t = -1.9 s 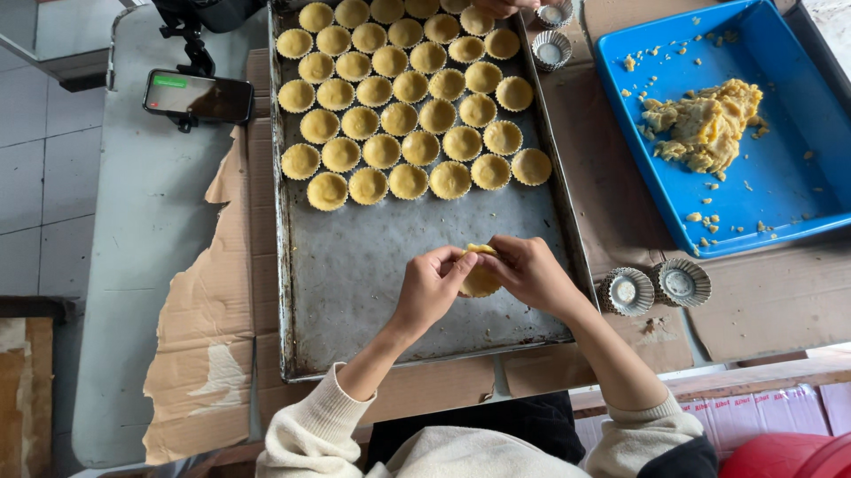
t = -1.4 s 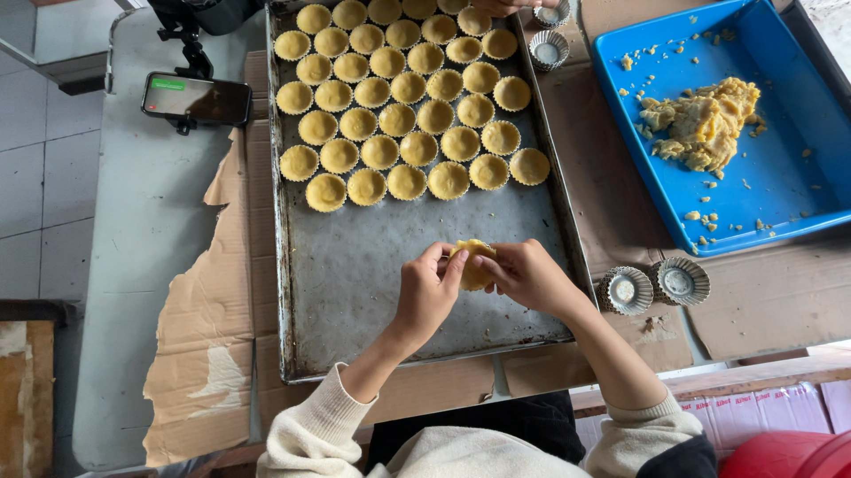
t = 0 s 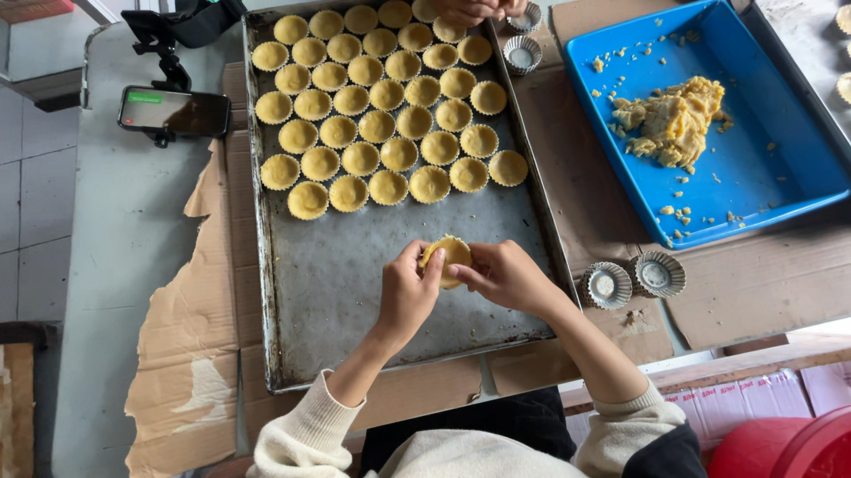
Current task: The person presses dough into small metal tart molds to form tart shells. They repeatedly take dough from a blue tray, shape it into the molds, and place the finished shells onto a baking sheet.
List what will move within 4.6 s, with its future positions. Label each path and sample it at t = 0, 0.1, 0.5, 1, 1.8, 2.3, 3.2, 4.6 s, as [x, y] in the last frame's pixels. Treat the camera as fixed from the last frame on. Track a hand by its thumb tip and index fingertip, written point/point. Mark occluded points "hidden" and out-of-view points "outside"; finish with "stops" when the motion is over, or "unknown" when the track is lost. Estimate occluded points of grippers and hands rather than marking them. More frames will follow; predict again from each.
fluted metal tart mold lined with dough: [447, 262] [450, 259] [450, 262] [456, 269] [457, 277] [456, 276] [455, 266] [445, 268]

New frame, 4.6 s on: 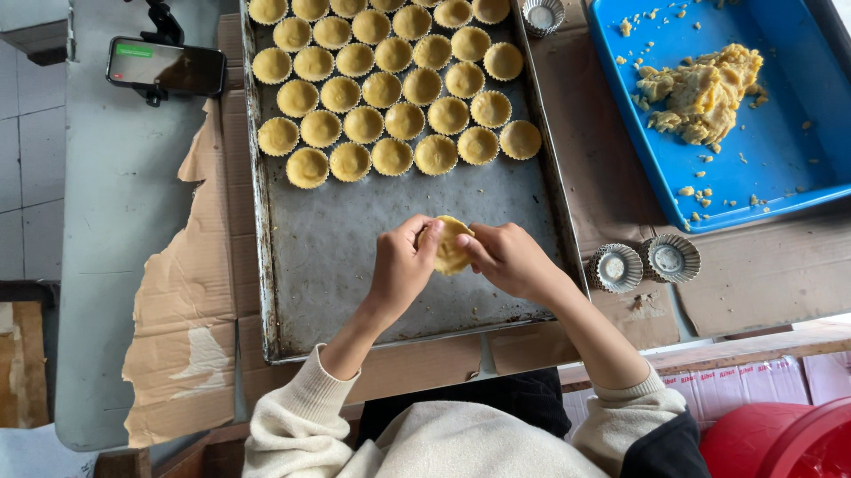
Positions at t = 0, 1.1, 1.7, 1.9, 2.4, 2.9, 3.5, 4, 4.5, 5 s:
fluted metal tart mold lined with dough: [448, 246] [453, 246] [455, 244] [458, 239] [458, 266] [461, 282] [455, 269] [447, 253] [435, 235] [439, 241]
left hand: [442, 226]/[449, 236] [448, 230]/[433, 246] [445, 228]/[448, 235] [454, 232]/[450, 228] [456, 264]/[451, 228] [454, 274]/[457, 226] [449, 252]/[462, 235] [441, 241]/[449, 225] [426, 223]/[431, 207] [438, 228]/[443, 211]
right hand: [461, 236]/[471, 258] [464, 232]/[474, 250] [472, 233]/[477, 247] [475, 229]/[474, 237] [454, 251]/[433, 245] [457, 261]/[439, 259] [459, 248]/[441, 246] [468, 236]/[457, 232] [466, 244]/[457, 229] [465, 237]/[458, 220]

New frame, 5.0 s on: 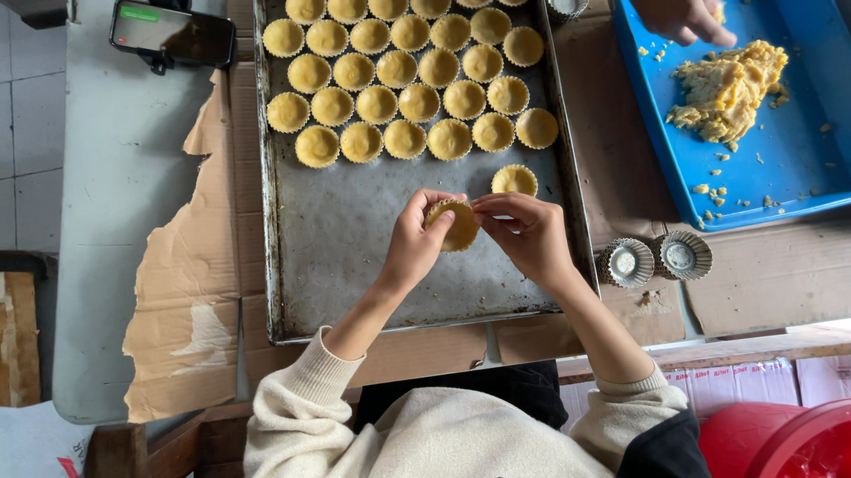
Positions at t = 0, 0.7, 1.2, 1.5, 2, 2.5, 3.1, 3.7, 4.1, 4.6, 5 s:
fluted metal tart mold lined with dough: [452, 226] [455, 233] [450, 225] [447, 219] [466, 225] [464, 221] [449, 205] [469, 208] [473, 206] [480, 195] [527, 228]
left hand: [451, 213]/[456, 196] [458, 211]/[473, 206] [453, 202]/[460, 194] [424, 197]/[444, 191] [446, 203]/[468, 205] [437, 207]/[467, 201] [422, 205]/[438, 177] [450, 221]/[449, 188] [456, 218]/[453, 183] [448, 198]/[460, 167] [498, 221]/[515, 196]
right hand: [479, 223]/[473, 205] [475, 225]/[472, 210] [475, 222]/[469, 203] [476, 221]/[469, 202] [489, 214]/[484, 199] [494, 209]/[494, 197] [475, 221]/[473, 205] [483, 216]/[481, 202] [488, 210]/[489, 198] [612, 165]/[607, 164] [742, 148]/[744, 132]

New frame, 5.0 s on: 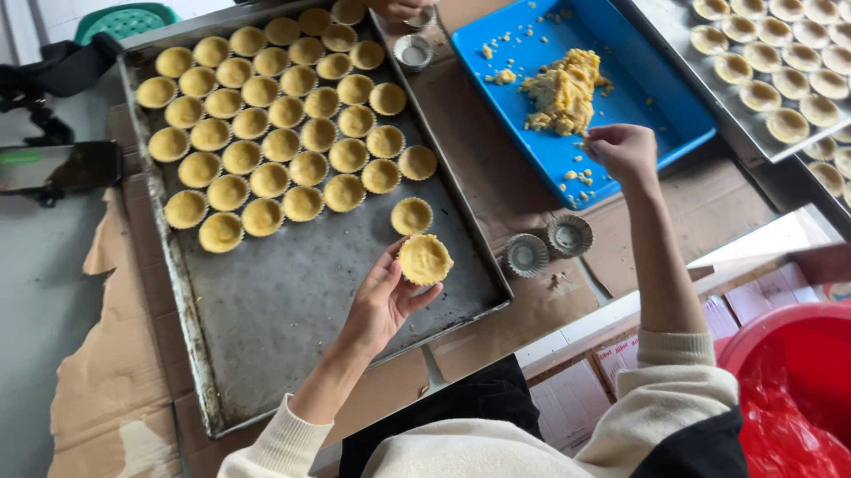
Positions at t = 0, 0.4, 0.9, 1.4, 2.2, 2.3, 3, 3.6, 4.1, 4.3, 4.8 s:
fluted metal tart mold lined with dough: [424, 260] [428, 265] [426, 266] [423, 264] [364, 252] [363, 257] [367, 273] [369, 288] [371, 291] [373, 295] [368, 280]
left hand: [394, 262]/[408, 234] [406, 266]/[423, 245] [404, 263]/[422, 244] [402, 264]/[417, 245] [341, 243]/[351, 237] [347, 244]/[353, 255] [360, 264]/[357, 261] [370, 277]/[364, 274] [376, 281]/[367, 279] [377, 284]/[367, 284] [361, 272]/[359, 276]
right hand: [589, 141]/[586, 128] [581, 142]/[575, 132] [587, 164]/[574, 162] [573, 151]/[572, 135] [367, 237]/[387, 248] [364, 238]/[386, 250] [372, 259]/[379, 260] [366, 266]/[356, 265] [367, 274]/[354, 267] [368, 280]/[355, 276] [380, 258]/[375, 249]

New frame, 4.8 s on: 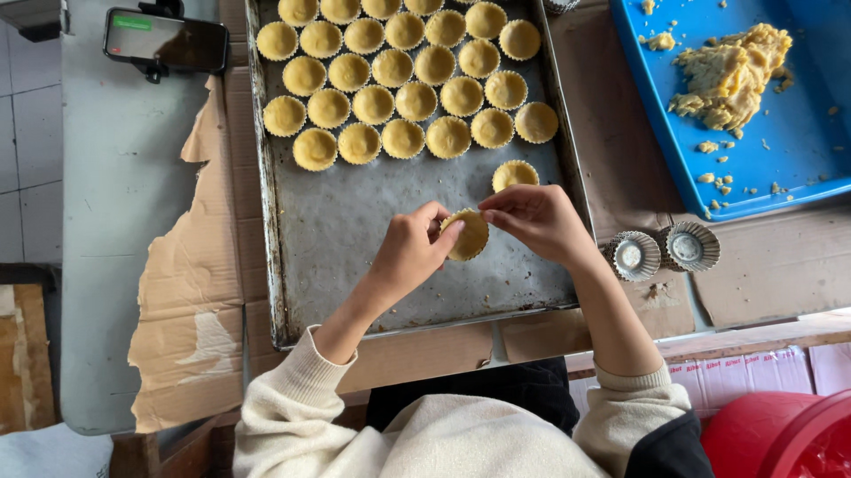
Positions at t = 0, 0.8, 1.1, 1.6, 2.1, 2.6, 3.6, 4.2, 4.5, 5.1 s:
fluted metal tart mold lined with dough: [464, 235] [471, 242] [509, 246] [538, 242] [539, 235] [515, 212] [472, 209] [466, 216] stops
left hand: [459, 226]/[454, 229] [468, 232]/[459, 231] [504, 234]/[509, 238] [541, 229]/[543, 234] [542, 224]/[543, 228] [517, 201]/[512, 206] [463, 194]/[468, 185] [467, 204]/[472, 196] stops
right hand: [484, 216]/[480, 205] [486, 225]/[479, 215] [580, 208]/[579, 196] [713, 163]/[712, 159] [733, 164]/[757, 132] [524, 197]/[535, 210] [472, 192]/[471, 177] [473, 199]/[468, 195] [476, 198]/[471, 195] [477, 196]/[475, 189]

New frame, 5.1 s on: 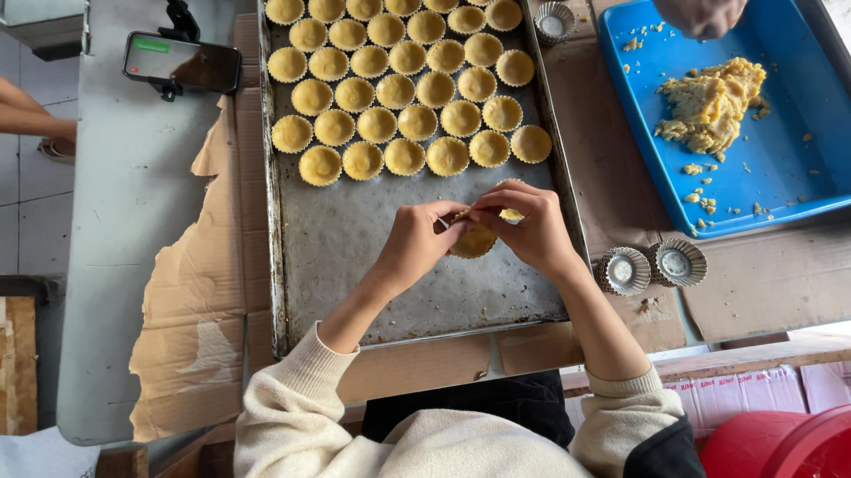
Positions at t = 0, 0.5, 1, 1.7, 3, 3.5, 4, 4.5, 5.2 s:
fluted metal tart mold lined with dough: [471, 235] [473, 225] [473, 227] [468, 233] [469, 230] [468, 230] [464, 223] [468, 218] [468, 217]
left hand: [466, 220]/[472, 211] [469, 216]/[461, 213] [464, 208]/[457, 220] [471, 215]/[452, 230] [470, 215]/[470, 212] [462, 214]/[466, 217] [457, 209]/[461, 216] [465, 212]/[467, 216] [471, 207]/[469, 216]
right hand: [475, 213]/[474, 206] [479, 214]/[478, 202] [478, 213]/[473, 203] [479, 217]/[481, 227] [477, 216]/[488, 232] [478, 216]/[486, 232] [473, 217]/[480, 241] [476, 212]/[477, 232] [481, 208]/[482, 232]

